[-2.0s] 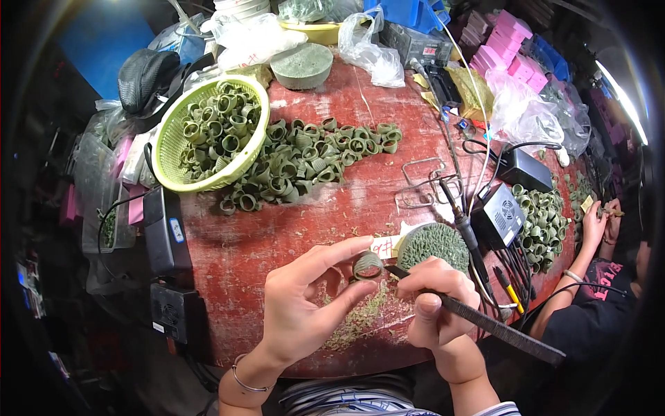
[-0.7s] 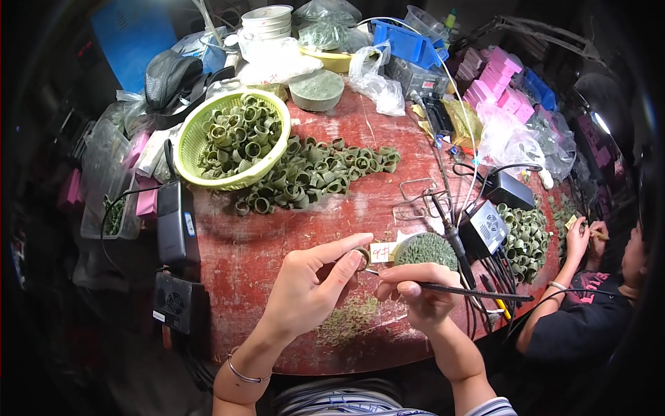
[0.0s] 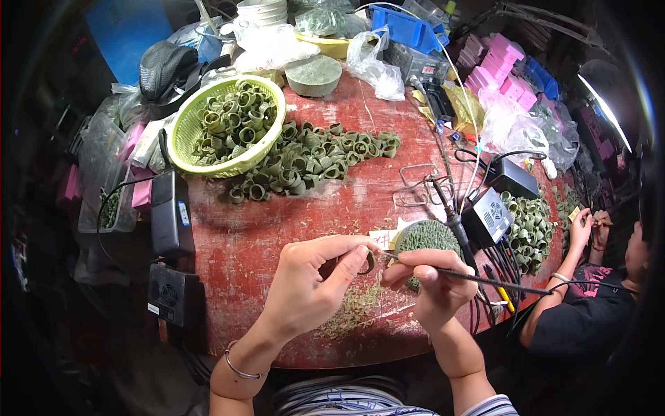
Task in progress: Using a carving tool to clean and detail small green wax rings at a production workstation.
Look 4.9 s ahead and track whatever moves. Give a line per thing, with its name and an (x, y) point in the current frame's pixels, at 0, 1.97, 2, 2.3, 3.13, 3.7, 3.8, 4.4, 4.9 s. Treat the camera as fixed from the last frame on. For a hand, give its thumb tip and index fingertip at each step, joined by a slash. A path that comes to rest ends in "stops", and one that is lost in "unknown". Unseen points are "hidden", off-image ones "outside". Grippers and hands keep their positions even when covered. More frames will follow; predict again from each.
flat metal carving tool: (468, 277) (426, 292) (424, 292) (402, 296) (441, 305) (438, 301) (437, 306) (434, 314) (443, 304)
green wax ring: (365, 261) hidden hidden hidden (308, 310) (299, 309) (300, 309) (298, 312) (306, 314)
left hand: (359, 251)/(371, 251) (365, 269)/(355, 258) (362, 265)/(351, 256) (375, 276)/(375, 265) (356, 293)/(345, 264) (348, 298)/(345, 265) (349, 296)/(346, 262) (346, 298)/(343, 266) (358, 299)/(359, 271)
right hand: (409, 270)/(403, 258) (386, 257)/(386, 251) (387, 258)/(386, 250) (383, 270)/(369, 254) (388, 306)/(384, 292) (393, 301)/(393, 281) (387, 311)/(387, 293) (372, 313)/(376, 296) (385, 303)/(387, 288)

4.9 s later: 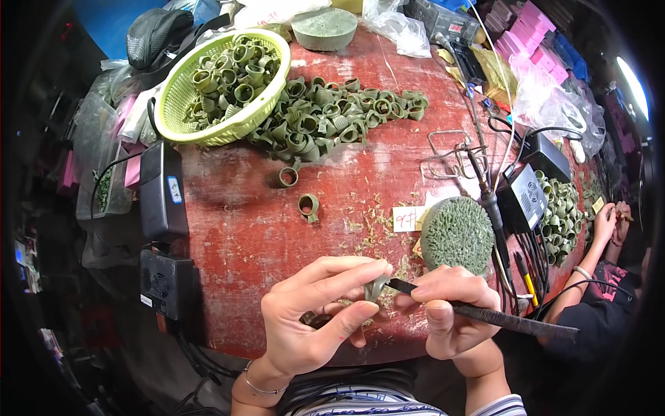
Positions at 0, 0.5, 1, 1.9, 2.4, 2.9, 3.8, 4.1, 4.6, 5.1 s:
flat metal carving tool: (482, 314) (448, 352) (488, 321) (477, 322) (486, 322) (474, 338) (487, 311) (386, 269) (388, 286) (475, 345)
green wax ring: (312, 318) (320, 317) (318, 313) (314, 317) (315, 321) (311, 319) (309, 308) (266, 295) hidden hidden
green wax ring: (376, 287) (377, 285) (372, 280) (370, 278) (370, 279) (364, 280) (367, 283) (260, 271) (263, 285) (314, 308)
green wax ring: (309, 206) (309, 206) (309, 206) (309, 206) (309, 206) (309, 206) (309, 206) (309, 206) (327, 252) (360, 279)
left hand: (377, 301)/(381, 264) (370, 298)/(379, 266) (379, 297)/(353, 234) (361, 289)/(357, 259) (365, 292)/(356, 257) (360, 296)/(350, 260) (361, 284)/(365, 265) (219, 239)/(253, 236) (289, 259)/(292, 222) (363, 298)/(354, 250)
right hand: (411, 308)/(416, 290) (387, 330)/(396, 303) (407, 317)/(415, 299) (406, 317)/(417, 286) (413, 316)/(416, 290) (408, 331)/(415, 295) (420, 299)/(416, 278) (346, 242)/(340, 225) (337, 260)/(336, 247) (404, 323)/(402, 292)

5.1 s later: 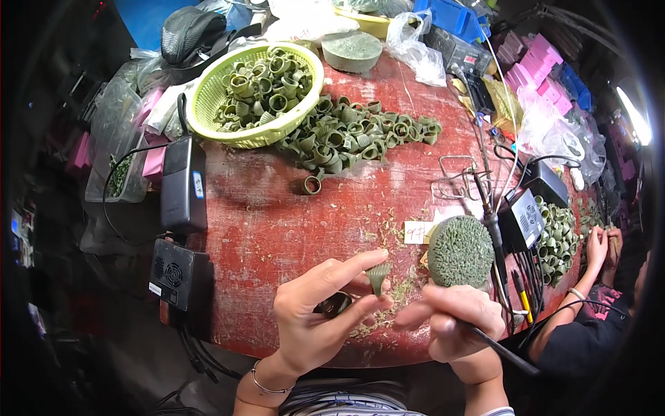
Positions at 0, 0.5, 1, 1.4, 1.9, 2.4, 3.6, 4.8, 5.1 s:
flat metal carving tool: (481, 335) (468, 320) (466, 320) (471, 314) (469, 329) (466, 343) (479, 313) (480, 319) (472, 335)
green wax ring: (378, 278) (373, 284) (373, 283) (378, 284) (385, 288) (379, 281) (378, 291) (374, 299) (374, 292)
left hand: (378, 297)/(375, 251) (378, 307)/(374, 262) (378, 302)/(373, 259) (373, 302)/(377, 263) (379, 302)/(385, 268) (383, 295)/(377, 249) (367, 279)/(370, 269) (363, 283)/(373, 276) (364, 270)/(373, 277)
right hand: (418, 316)/(418, 287) (400, 322)/(404, 299) (399, 326)/(405, 302) (407, 317)/(413, 297) (410, 313)/(414, 293) (399, 328)/(405, 314) (424, 330)/(420, 303) (410, 337)/(409, 308) (412, 346)/(414, 310)

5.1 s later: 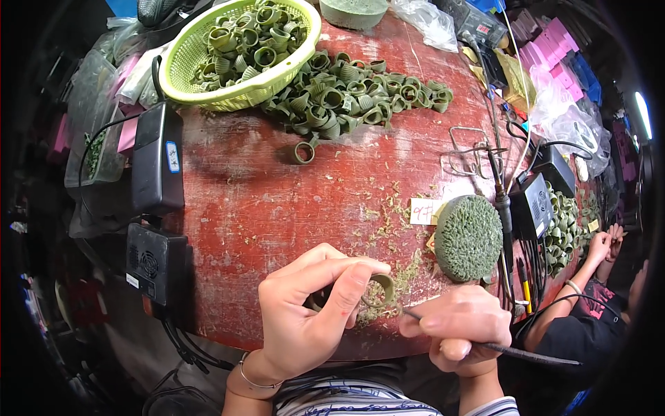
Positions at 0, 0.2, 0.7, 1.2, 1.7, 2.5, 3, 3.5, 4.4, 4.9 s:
flat metal carving tool: (490, 346) (497, 337) (376, 235) (363, 227) (416, 277) (493, 327) (495, 323) (493, 319) (465, 353) (501, 317)
green wax ring: (378, 289) (378, 284) (288, 278) hidden hidden hidden hidden hidden hidden hidden
green wax ring: (303, 153) (303, 153) (303, 153) (308, 174) (351, 225) (382, 289) (381, 285) (384, 283) (391, 283) (391, 277)
left hand: (367, 263)/(377, 268) (363, 259)/(377, 265) (249, 221)/(303, 250) (275, 230)/(294, 222) (315, 247)/(300, 195) (385, 301)/(379, 256) (384, 309)/(377, 257) (388, 308)/(381, 257) (388, 301)/(396, 257) (390, 303)/(388, 251)
right hand: (421, 356)/(427, 315) (431, 332)/(436, 302) (334, 193)/(329, 179) (336, 195)/(339, 180) (356, 247)/(357, 232) (408, 331)/(412, 303) (424, 324)/(430, 297) (429, 312)/(434, 297) (408, 326)/(405, 306) (427, 316)/(438, 291)

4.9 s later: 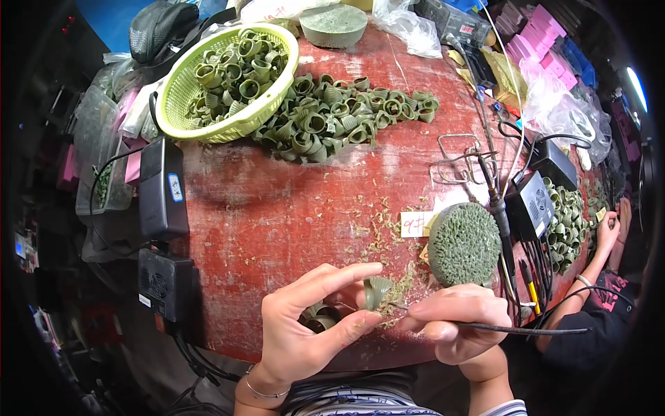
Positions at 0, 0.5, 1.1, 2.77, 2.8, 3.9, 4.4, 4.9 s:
flat metal carving tool: (488, 328) (479, 320) (477, 344) (472, 340) (466, 344) (414, 323) (401, 325) (397, 95)
green wax ring: (376, 292) (376, 292) (369, 294) (359, 311) (357, 311) (379, 284) (361, 273) (294, 265)
bunch of green wax rings: (392, 107) (392, 107) (392, 107) (392, 107) (392, 107) (392, 107) (392, 107) (376, 108)
left hand: (378, 316)/(373, 267) (371, 310)/(366, 269) (372, 316)/(370, 274) (353, 290)/(360, 288) (352, 290)/(360, 288) (351, 285)/(324, 253) (358, 291)/(344, 277) (267, 258)/(297, 268)
right hand: (411, 329)/(422, 304) (407, 311)/(407, 286) (415, 335)/(423, 310) (418, 367)/(408, 328) (423, 377)/(407, 335) (394, 310)/(385, 290) (390, 302)/(369, 277) (387, 72)/(401, 69)

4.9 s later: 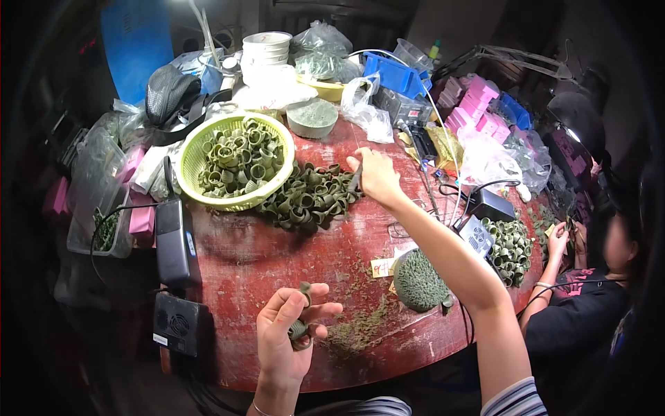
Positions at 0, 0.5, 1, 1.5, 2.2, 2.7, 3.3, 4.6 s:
flat metal carving tool: (356, 177) (379, 261) (359, 286) (391, 320) (434, 314) stops
green wax ring: (304, 294) (274, 295) (280, 302) (324, 314) (316, 316) (318, 314) (324, 320) (321, 321)
bunch of green wax rings: (341, 187) (317, 272) (314, 273) stops
left hand: (286, 291)/(305, 297) (249, 288)/(288, 281) (280, 293)/(309, 305) (361, 323)/(353, 293) (362, 327)/(354, 296) (362, 324)/(358, 293) (365, 326)/(358, 306) (351, 319)/(352, 300)
right hand: (349, 160)/(359, 156) (340, 243)/(330, 233) (351, 269)/(350, 258) (375, 311)/(365, 278) (384, 330)/(382, 312) (383, 331)/(382, 313) (385, 325)/(387, 310) (384, 338)/(385, 320)

